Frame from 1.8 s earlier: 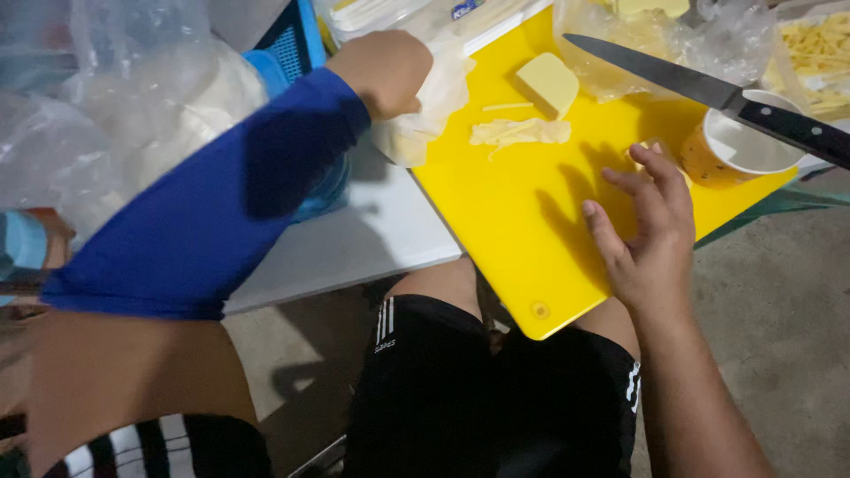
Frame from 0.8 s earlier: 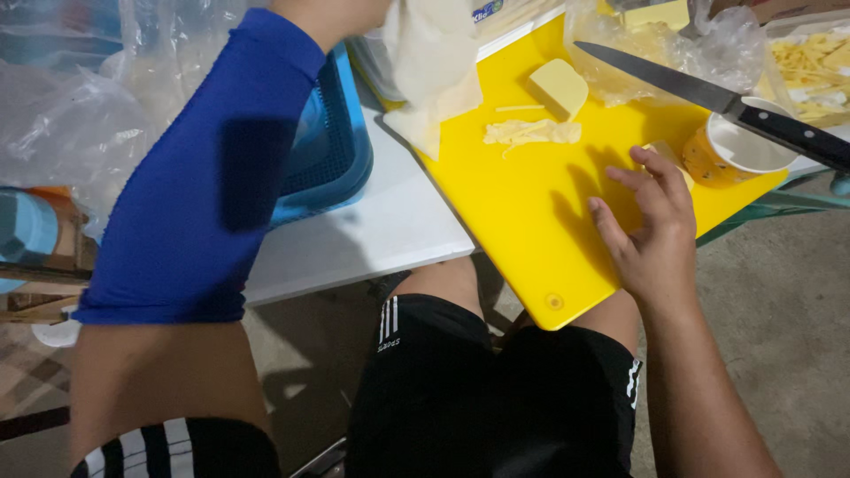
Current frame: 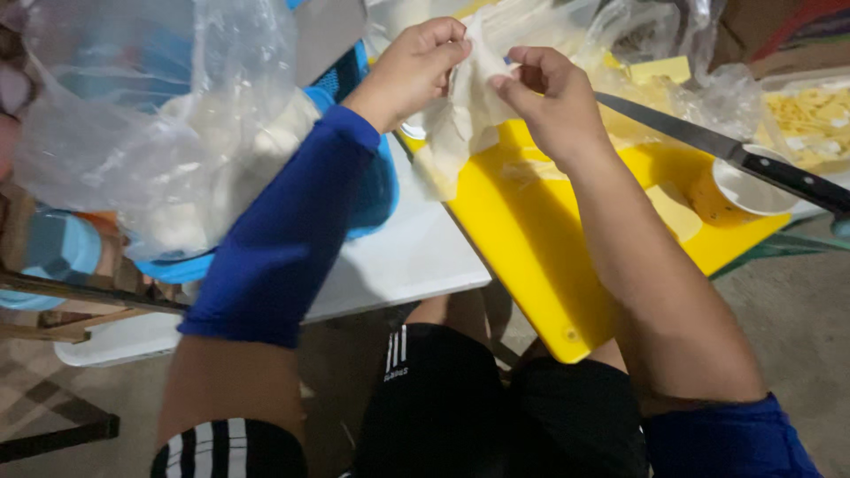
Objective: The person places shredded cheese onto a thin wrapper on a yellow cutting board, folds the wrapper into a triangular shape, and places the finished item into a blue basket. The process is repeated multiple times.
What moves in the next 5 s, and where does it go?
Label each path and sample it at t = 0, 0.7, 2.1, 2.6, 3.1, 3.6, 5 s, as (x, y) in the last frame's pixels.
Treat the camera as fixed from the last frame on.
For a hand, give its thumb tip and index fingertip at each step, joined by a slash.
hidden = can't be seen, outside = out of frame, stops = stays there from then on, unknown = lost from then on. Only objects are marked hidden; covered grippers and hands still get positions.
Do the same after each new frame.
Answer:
stack of thin white wrappers: (460, 117) (448, 106) (466, 175) stops
triangular thin wrapper: hidden (492, 81) (566, 268) (602, 288) (602, 288) (587, 281) (591, 280)
thin cheese strip: (538, 156) (538, 156) (538, 156) (564, 169) (608, 319) hidden hidden
left hand: (470, 45)/(472, 54) (437, 30)/(437, 43) (526, 125)/(523, 128) (532, 156)/(532, 157) (578, 330)/(572, 326) (577, 340)/(578, 316) (573, 332)/(581, 319)
right hand: (499, 82)/(511, 61) (497, 91)/(508, 80) (584, 326)/(586, 291) (692, 354)/(700, 337) (652, 354)/(664, 331) (601, 346)/(607, 314) (597, 323)/(608, 308)

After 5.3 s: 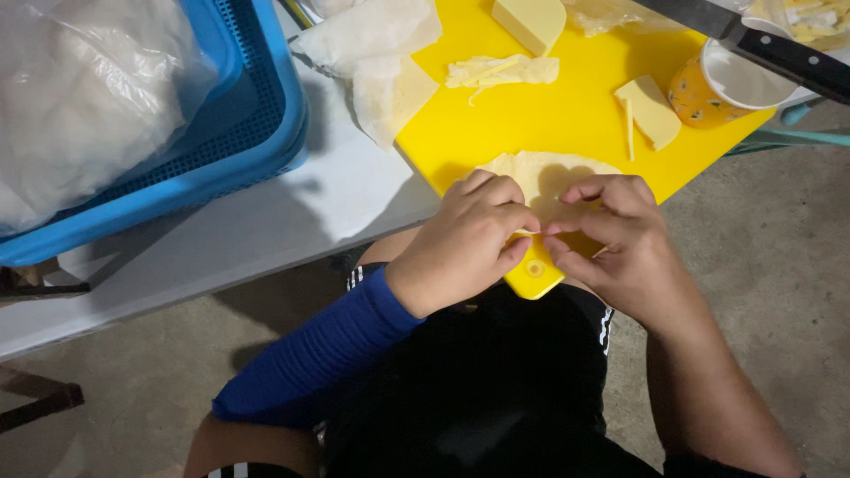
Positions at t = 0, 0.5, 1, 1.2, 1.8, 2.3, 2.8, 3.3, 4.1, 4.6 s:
triangular thin wrapper: (546, 183) (547, 182) (547, 182) (545, 182) (521, 183) (526, 185) (555, 194) (484, 176) (529, 198) (531, 198)
left hand: (528, 245)/(531, 233) (530, 241)/(527, 238) (530, 244)/(526, 241) (529, 244)/(528, 237) (517, 268)/(525, 220) (562, 312)/(528, 210) (585, 305)/(540, 182) (586, 291)/(547, 163) (532, 273)/(525, 211) (533, 279)/(529, 209)
right hand: (551, 249)/(554, 225) (544, 248)/(550, 225) (544, 248)/(552, 224) (545, 246)/(549, 222) (525, 245)/(532, 219) (595, 235)/(606, 209) (595, 227)/(603, 202) (550, 219)/(551, 195) (741, 177)/(766, 148) (704, 122)/(730, 93)

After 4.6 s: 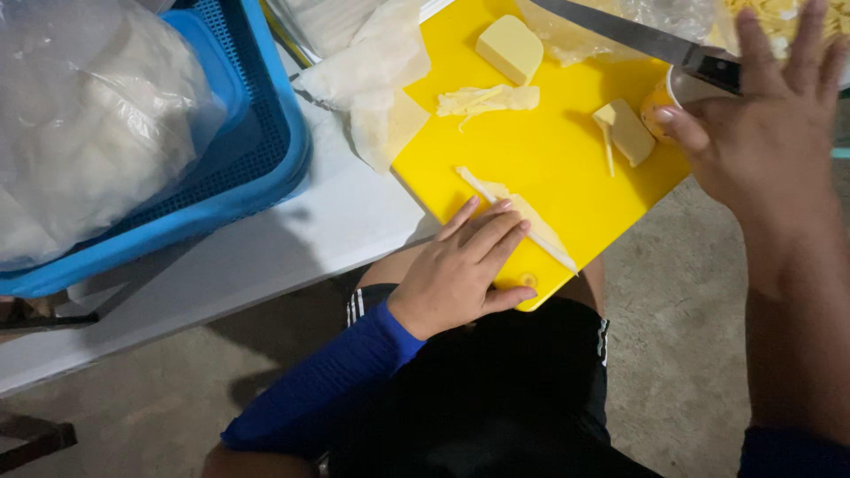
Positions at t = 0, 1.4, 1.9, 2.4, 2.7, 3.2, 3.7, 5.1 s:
triangular thin wrapper: (523, 216) (526, 219) (526, 224) (534, 220) (549, 213) (589, 203) (589, 183) hidden
left hand: (530, 294)/(522, 227) (533, 297)/(527, 231) (533, 296)/(528, 235) (556, 314)/(540, 218) (578, 315)/(559, 200) (620, 252)/(610, 149) (564, 172)/(564, 166) unknown
right hand: (680, 139)/(702, 112) (546, 316)/(534, 211) (537, 315)/(533, 206) (627, 213)/(589, 131) (679, 164)/(608, 113) (779, 138)/(691, 103) (763, 124)/(701, 101) (637, 128)/(625, 122)

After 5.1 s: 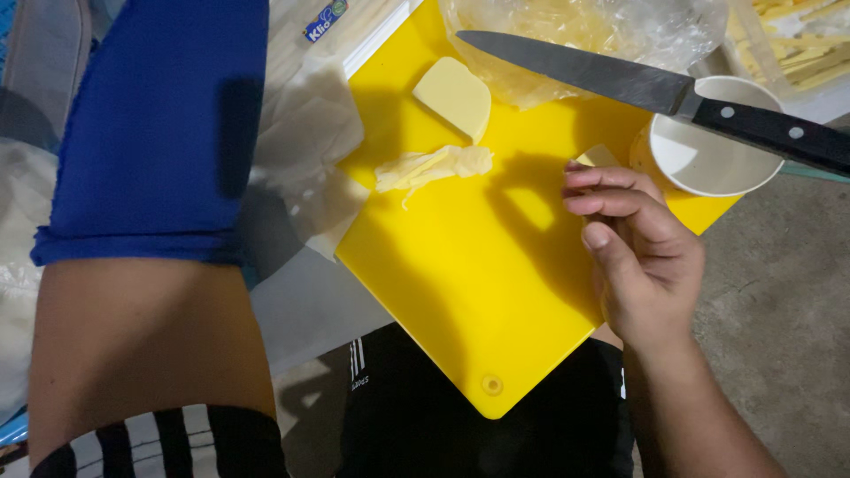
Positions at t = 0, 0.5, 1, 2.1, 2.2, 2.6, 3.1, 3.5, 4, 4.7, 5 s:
triangular thin wrapper: hidden hidden hidden (327, 98) (333, 92) (370, 147) (501, 307) (489, 305) stops
torn crumpled wrapper scrap: (434, 166) (434, 166) (434, 166) (434, 166) (434, 166) (434, 166) (434, 166) (434, 166) (439, 160) (405, 151) (444, 155)
right hand: (589, 225)/(575, 216) (578, 226)/(572, 214) (545, 247)/(544, 230) (526, 236)/(522, 217) (529, 235)/(525, 216) (547, 230)/(542, 209) (632, 204)/(623, 185) (622, 204)/(615, 191) (529, 210)/(531, 189) (407, 150)/(398, 103) (417, 129)/(411, 85)

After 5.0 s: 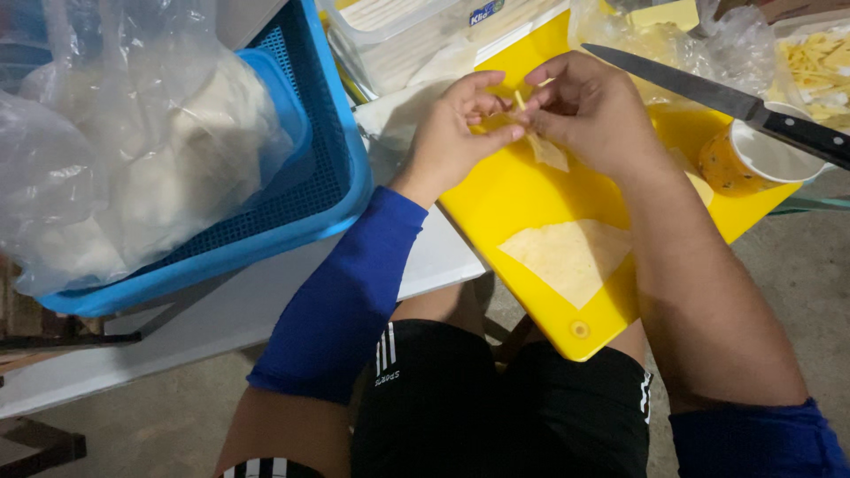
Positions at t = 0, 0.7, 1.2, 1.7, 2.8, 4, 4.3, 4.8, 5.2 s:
torn crumpled wrapper scrap: (542, 143) (536, 145) (552, 112) (561, 105) (543, 129) (558, 154) stops
thin cheese strip: (521, 102) (530, 128) (557, 88) (574, 74) (552, 98) (610, 306) (601, 302) (578, 295) (591, 296)
left hand: (513, 132)/(499, 83) (512, 128)/(515, 119) (504, 126)/(507, 121) (503, 128)/(504, 105) (507, 98)/(506, 85) (580, 306)/(596, 294) (510, 283)/(519, 292) (494, 308)/(503, 291) (571, 317)/(581, 303)
right hand: (529, 117)/(533, 85) (545, 95)/(538, 91) (590, 52)/(586, 52) (613, 37)/(612, 38) (596, 80)/(596, 76) (644, 311)/(645, 302) (644, 310)/(646, 299) (608, 303)/(611, 288) (608, 323)/(617, 291)

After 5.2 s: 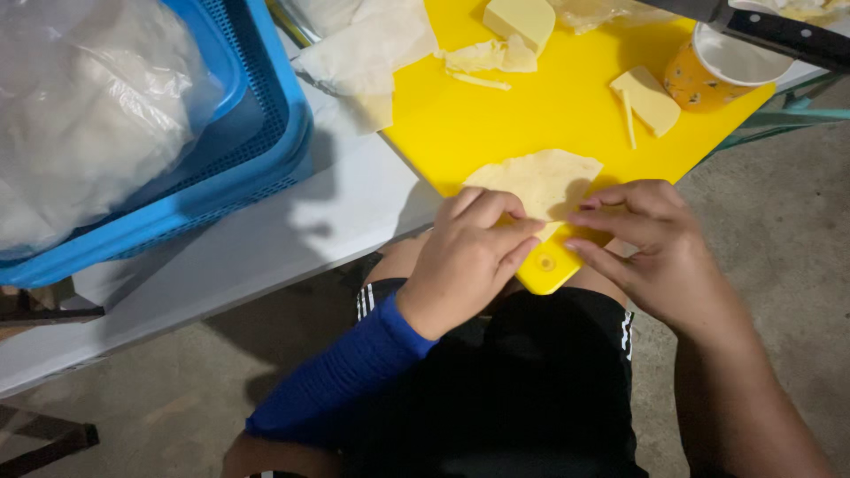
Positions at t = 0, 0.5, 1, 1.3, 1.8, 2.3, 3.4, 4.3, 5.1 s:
left hand: (530, 246)/(540, 230) (535, 234)/(535, 222) (524, 240)/(535, 216) (522, 249)/(533, 229) (529, 240)/(529, 228) (532, 230)/(527, 224) (517, 229)/(524, 214) (581, 298)/(546, 198) (585, 308)/(546, 191)
right hand: (573, 252)/(579, 216) (557, 240)/(559, 212) (550, 238)/(557, 213) (549, 234)/(559, 215) (549, 245)/(551, 218) (547, 247)/(549, 219) (547, 233)/(554, 209) (629, 226)/(643, 191) (671, 100)/(702, 74)

